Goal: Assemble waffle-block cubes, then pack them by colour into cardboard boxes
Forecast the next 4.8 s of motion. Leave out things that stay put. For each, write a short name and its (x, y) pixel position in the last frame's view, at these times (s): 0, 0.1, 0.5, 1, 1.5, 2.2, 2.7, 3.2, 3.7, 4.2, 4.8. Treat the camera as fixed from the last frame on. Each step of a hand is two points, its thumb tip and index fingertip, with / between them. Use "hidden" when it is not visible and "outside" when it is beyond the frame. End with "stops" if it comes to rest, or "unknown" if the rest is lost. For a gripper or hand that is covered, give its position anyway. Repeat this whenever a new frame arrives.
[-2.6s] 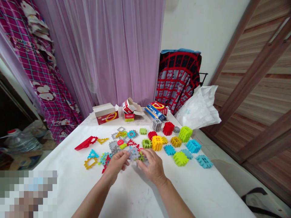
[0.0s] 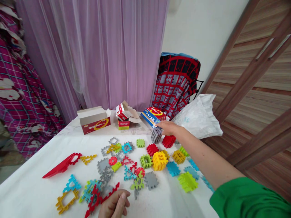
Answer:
grey waffle piece with round hole: (114, 140) (114, 140) (114, 140) (112, 140) (112, 153) (112, 169) (111, 169) (109, 170) (134, 157) (159, 128) (159, 129)
right hand: (163, 133)/(155, 127) (161, 132)/(154, 127) (133, 145)/(129, 143) (110, 144)/(114, 139) (113, 162)/(111, 155) (116, 176)/(112, 162) (110, 179)/(114, 162) (115, 182)/(109, 164) (138, 164)/(129, 150) (163, 134)/(155, 126) (162, 135)/(155, 127)

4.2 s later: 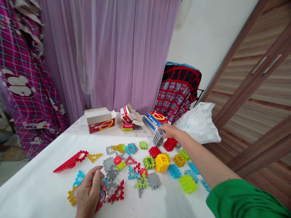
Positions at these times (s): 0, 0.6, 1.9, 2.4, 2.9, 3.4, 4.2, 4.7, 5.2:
grey waffle piece with cutout: (110, 150) (110, 150) (110, 151) (112, 145) (109, 166) (113, 171) (164, 130) (162, 131) (162, 132)
right hand: (164, 137)/(158, 130) (164, 139)/(157, 131) (112, 155)/(109, 151) (113, 145)/(113, 148) (113, 166)/(109, 163) (116, 177)/(113, 162) (167, 136)/(161, 128) (165, 137)/(158, 130) (167, 138)/(158, 129)

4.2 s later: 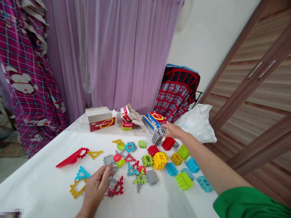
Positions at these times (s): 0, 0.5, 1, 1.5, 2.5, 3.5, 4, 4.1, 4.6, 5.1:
solid grey square waffle piece: (109, 160) (109, 160) (109, 160) (109, 160) (109, 160) (109, 160) (110, 158) (109, 157) (105, 151) (143, 181)
left hand: (110, 168)/(112, 170) (110, 169)/(111, 170) (109, 169)/(110, 170) (105, 168)/(107, 169) (105, 186)/(103, 174) (123, 174)/(123, 165) (113, 164)/(112, 158) (111, 162)/(110, 155) (110, 152)/(107, 156) (142, 185)/(135, 186)
right hand: (165, 136)/(160, 128) (163, 137)/(157, 130) (165, 137)/(157, 129) (163, 149)/(159, 147) (148, 194)/(142, 191) (149, 194)/(141, 192) (150, 195)/(143, 194) (150, 195)/(143, 193) (150, 195)/(143, 192) (148, 195)/(149, 177)

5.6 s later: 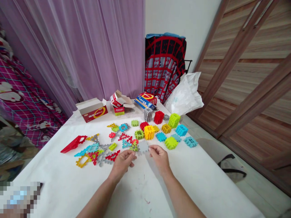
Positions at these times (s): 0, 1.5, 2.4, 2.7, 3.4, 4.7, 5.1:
left hand: (135, 153)/(134, 156) (142, 152)/(140, 143) (139, 149)/(136, 140) (140, 150)/(137, 141) (142, 149)/(140, 141) (128, 133)/(128, 128) (116, 131)/(115, 131)
right hand: (149, 148)/(148, 148) (148, 147)/(147, 148) (152, 142)/(152, 144) stops

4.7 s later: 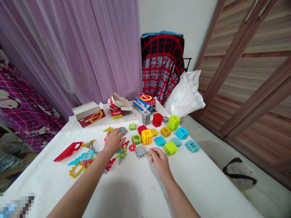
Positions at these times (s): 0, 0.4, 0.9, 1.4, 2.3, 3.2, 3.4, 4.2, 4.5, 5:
grey waffle piece with small holes: hidden (123, 131) (123, 129) (116, 129) (135, 156) (135, 163) (135, 164) (160, 135) (152, 112) (147, 111)
blue round gear piece: (122, 130) hidden hidden hidden (105, 139) stops
left hand: (124, 138)/(125, 132) (112, 136)/(111, 137) (122, 133)/(120, 129) (116, 131)/(115, 132) (134, 162)/(132, 161) (131, 162)/(129, 166) (133, 163)/(130, 166) (122, 158)/(125, 153) stops
right hand: (150, 149)/(150, 151) (149, 149)/(149, 152) (149, 149)/(148, 152) (148, 150)/(148, 152) (139, 161)/(139, 152) (136, 170)/(135, 153) (136, 170)/(134, 154) (158, 140)/(158, 129) (153, 117)/(150, 108) (149, 115)/(144, 109)

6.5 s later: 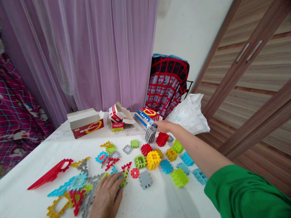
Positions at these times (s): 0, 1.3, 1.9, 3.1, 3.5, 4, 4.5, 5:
grey waffle piece with cutout: (128, 149) (128, 149) hidden (115, 164) (115, 168) (153, 128) stops
left hand: (120, 187)/(125, 179) (117, 185)/(123, 177) (117, 186)/(123, 180) (108, 176)/(109, 176) (110, 177)/(109, 178) (113, 180)/(114, 175) stops
right hand: (159, 130)/(153, 125) (142, 133)/(138, 133) (127, 153)/(124, 150) (115, 169)/(112, 160) (114, 178)/(114, 167) (155, 134)/(149, 127) (156, 130)/(149, 127) (156, 130)/(148, 127)

